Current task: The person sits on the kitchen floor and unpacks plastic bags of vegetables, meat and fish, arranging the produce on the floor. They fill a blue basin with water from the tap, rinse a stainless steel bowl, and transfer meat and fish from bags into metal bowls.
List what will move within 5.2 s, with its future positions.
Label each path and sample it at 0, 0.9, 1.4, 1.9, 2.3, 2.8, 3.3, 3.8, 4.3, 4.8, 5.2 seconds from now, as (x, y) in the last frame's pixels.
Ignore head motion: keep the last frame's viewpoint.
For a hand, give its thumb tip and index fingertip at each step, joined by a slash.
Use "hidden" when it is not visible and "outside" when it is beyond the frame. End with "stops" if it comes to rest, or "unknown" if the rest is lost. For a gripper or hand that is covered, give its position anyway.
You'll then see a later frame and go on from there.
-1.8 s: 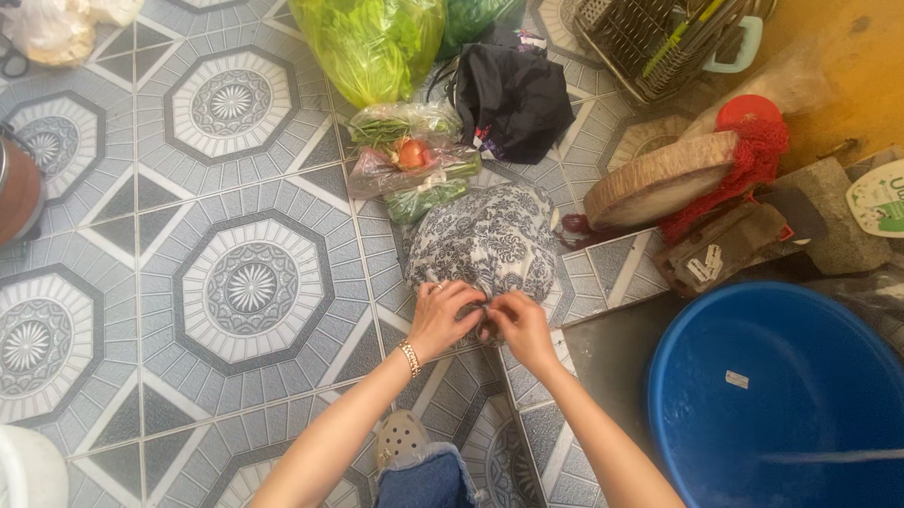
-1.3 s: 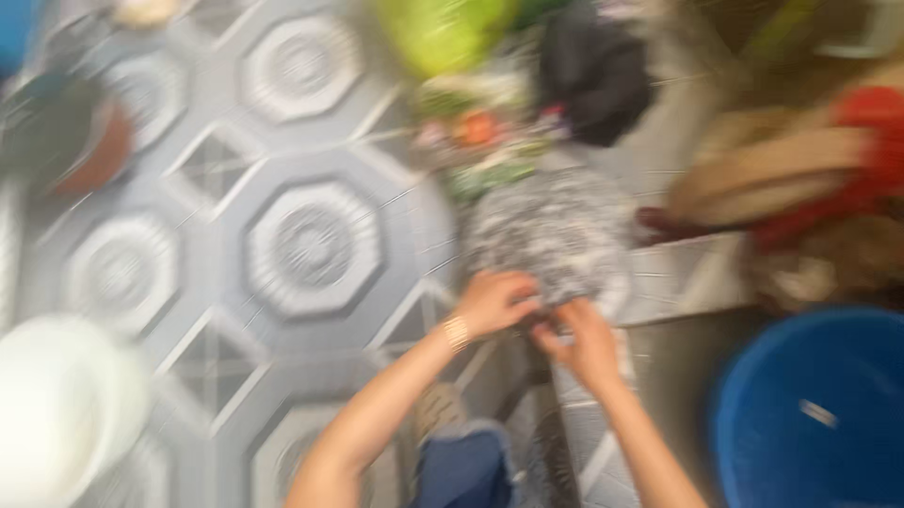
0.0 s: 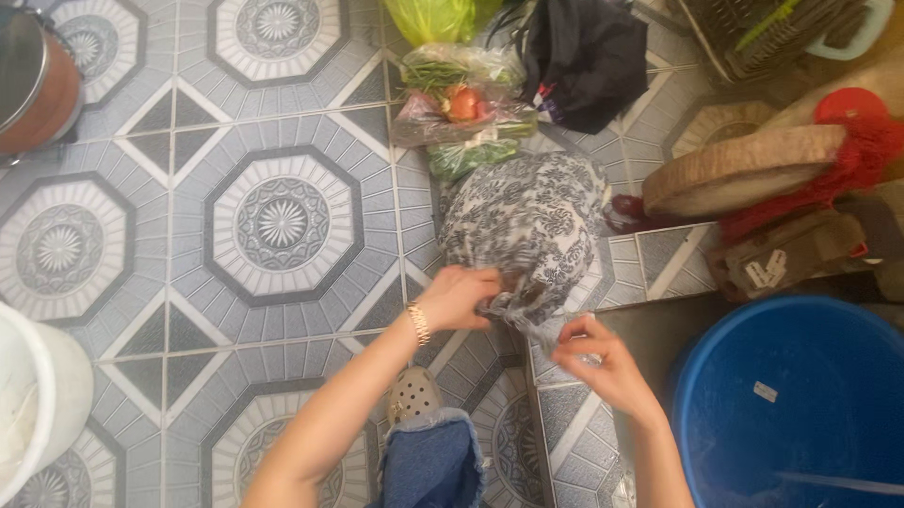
black-and-white floral plastic bag: (523, 237) (530, 227) (535, 223) (578, 183) (541, 242) (551, 259) (522, 241) (532, 227) (534, 216) (516, 217) (519, 229)
clear bag of pale noodle-like strips: hidden (545, 278) (530, 273) (595, 267) (686, 72) (686, 137) (673, 140) stops
left hand: (485, 325)/(486, 300) (493, 296)/(497, 287) (510, 302)/(518, 302) (587, 146)/(592, 152) outside/(763, 6) (700, 146)/(704, 128) (496, 293)/(497, 280) (483, 227)/(486, 217) (451, 231)/(495, 210) (447, 224)/(458, 186) (450, 277)/(439, 228)
right hand: (557, 360)/(556, 350) (579, 293)/(592, 268) (585, 315)/(608, 284) (564, 335)/(570, 311) (551, 348)/(554, 341) (553, 350)/(563, 350) (633, 274)/(634, 229) (500, 272)/(487, 263) (608, 232)/(605, 212) (562, 245)/(560, 195) (485, 265)/(493, 253)

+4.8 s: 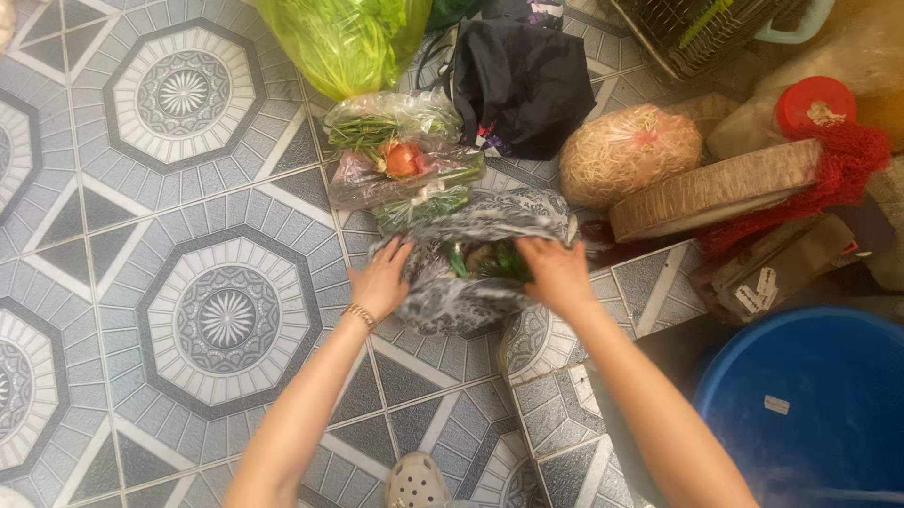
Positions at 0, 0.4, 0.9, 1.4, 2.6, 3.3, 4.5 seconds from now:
black-and-white floral plastic bag: (480, 258) (486, 269) (492, 270) (492, 268) (481, 282) (481, 278) (448, 328)
clear bag with round beige food: hidden (424, 313) (439, 326) (482, 374) (624, 276) (616, 280) (647, 288)
left hand: (406, 283)/(412, 240) (422, 336)/(401, 286) (423, 352)/(425, 304) (393, 337)/(407, 289) (420, 313)/(414, 301) (441, 312)/(420, 290) (373, 412)/(363, 361)
right hand: (531, 290)/(520, 237) (454, 326)/(460, 310) (436, 354)/(469, 328) (525, 374)/(523, 379) (671, 284)/(682, 283) (594, 322)/(612, 271) (516, 341)/(504, 288)

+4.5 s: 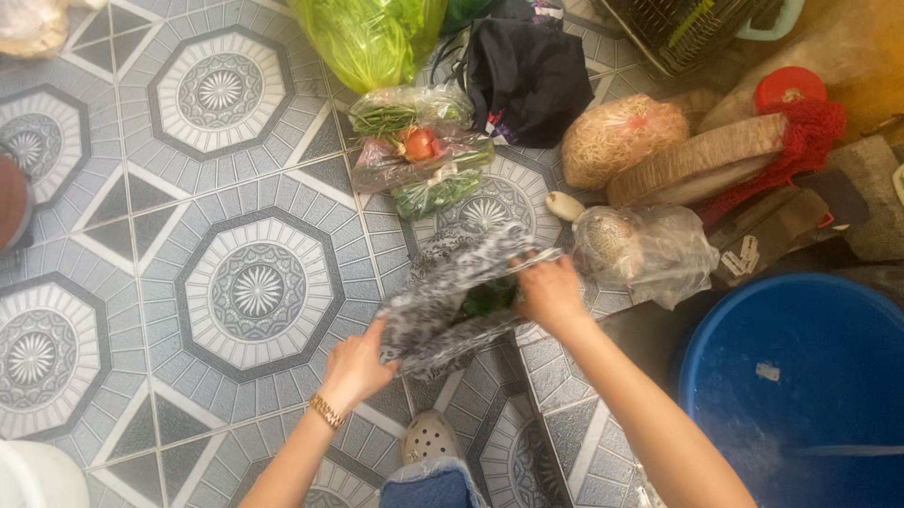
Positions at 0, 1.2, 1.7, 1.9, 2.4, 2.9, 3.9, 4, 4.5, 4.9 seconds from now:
black-and-white floral plastic bag: (459, 296) (456, 300) (471, 298) (470, 298) (461, 300) (457, 338) (487, 337) (494, 340) (551, 357) (553, 435)
small green plastic bag of food: (489, 298) (489, 298) (489, 298) (489, 298) (489, 298) (461, 367) (444, 426) (445, 421) (465, 439) (447, 336)
left hand: (393, 363)/(384, 320) (410, 367)/(417, 330) (439, 345)/(455, 328) (434, 345)/(449, 328) (438, 337)/(434, 335) (420, 372)/(439, 325) (413, 359)/(408, 314) (426, 351)/(422, 300) (488, 374)/(490, 338) (504, 455)/(509, 433)
right hand: (521, 305)/(510, 256) (485, 327)/(487, 317) (532, 302)/(533, 264) (505, 302)/(504, 281) (488, 327)/(486, 320) (457, 388)/(464, 377) (480, 451)/(491, 454) (486, 466)/(507, 477) (507, 455)/(514, 466) (501, 298)/(495, 302)

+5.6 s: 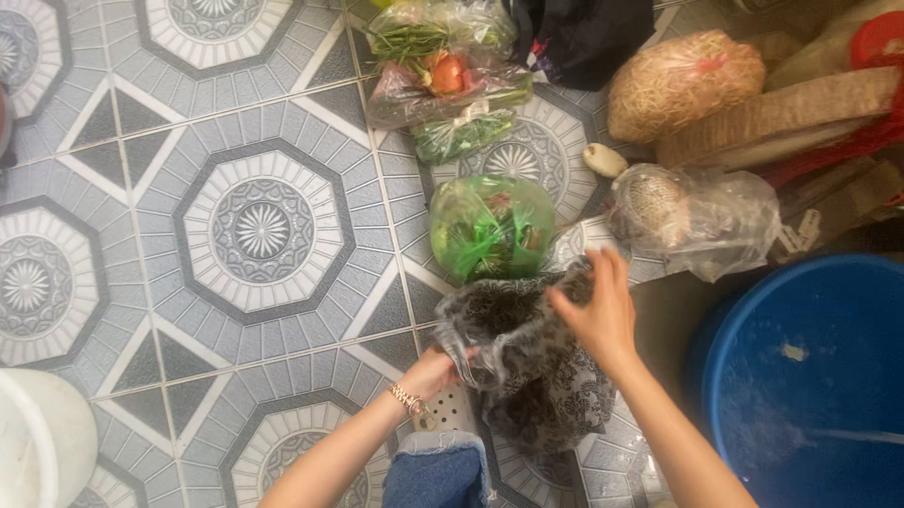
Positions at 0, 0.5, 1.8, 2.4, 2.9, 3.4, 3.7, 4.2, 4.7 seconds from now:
black-and-white floral plastic bag: (530, 353) (468, 325) outside hidden outside hidden hidden hidden hidden
black tote bag with colorful print: (582, 40) (582, 40) (582, 40) (582, 40) (582, 40) (582, 40) (582, 40) outside outside
left hand: (473, 343)/(471, 337) (426, 315)/(432, 307) outside unknown
right hand: (553, 293)/(589, 252) (503, 340)/(513, 313) (207, 393)/(201, 389) (163, 331)/(159, 327) (205, 294)/(201, 283) (369, 257)/(356, 248) (523, 234)/(517, 228) (498, 62)/(506, 40) (613, 28)/(608, 25)

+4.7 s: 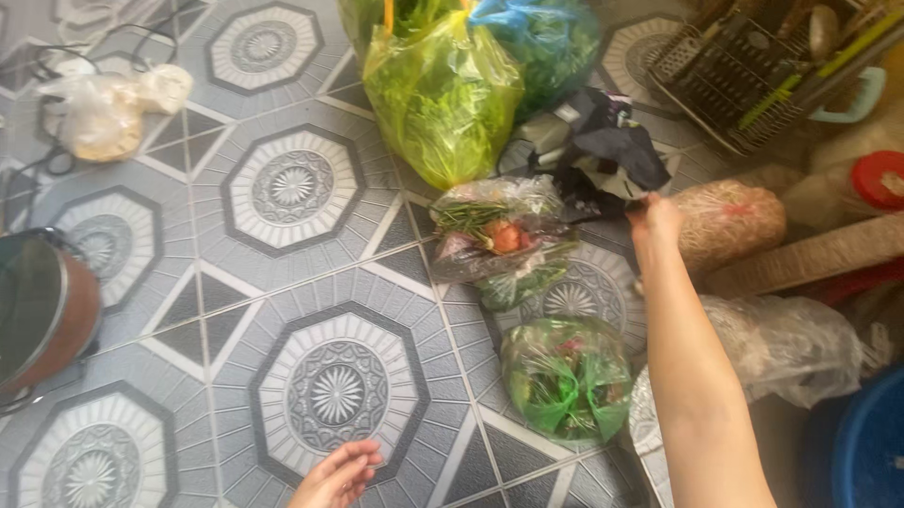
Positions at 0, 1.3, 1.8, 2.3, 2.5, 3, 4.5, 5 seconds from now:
black tote bag with colorful print: (600, 152) outside (405, 472) (426, 461) (413, 485) (407, 488) (447, 463) (502, 485)
pink plastic bag of meat: hidden hidden outside outside outside (375, 483) outside outside
left hand: (363, 459)/(374, 447) (308, 500)/(319, 467) (343, 464)/(370, 469) (350, 478)/(380, 473) outside/(365, 490) (338, 500)/(363, 507) outside/(392, 485) outside/(406, 493)
right hand: (650, 177)/(646, 175) (505, 425)/(487, 437) (444, 505)/(431, 502) (502, 411)/(490, 406) outside outside outside outside

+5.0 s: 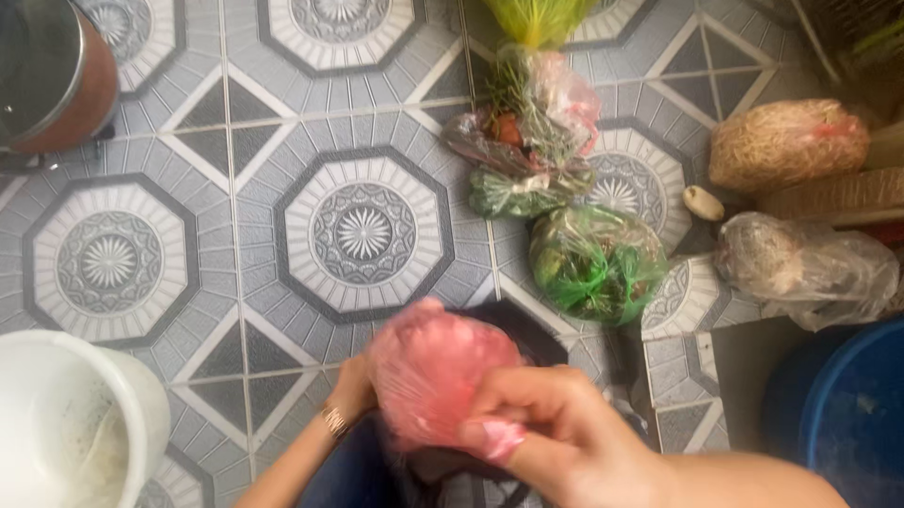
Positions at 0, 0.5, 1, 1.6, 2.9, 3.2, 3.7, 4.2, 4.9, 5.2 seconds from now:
black tote bag with colorful print: (520, 339) (449, 418) (335, 361) (345, 327) outside hidden hidden outside hidden hidden
pink plastic bag of meat: (441, 374) (398, 298) (478, 259) (479, 255) (479, 255) (479, 255) (479, 255) (479, 255) (496, 287) (498, 282)
left hand: (412, 376)/(420, 333) (373, 443)/(392, 379) (312, 482)/(308, 386) (314, 405)/(294, 319) outside unknown
right hand: (472, 424)/(484, 442) (465, 282)/(465, 301) (519, 248)/(525, 239) (393, 398)/(398, 379) outside (225, 362)/(218, 363) (314, 341)/(307, 337) (390, 356)/(373, 342) (691, 476)/(681, 432) outside/(698, 504)

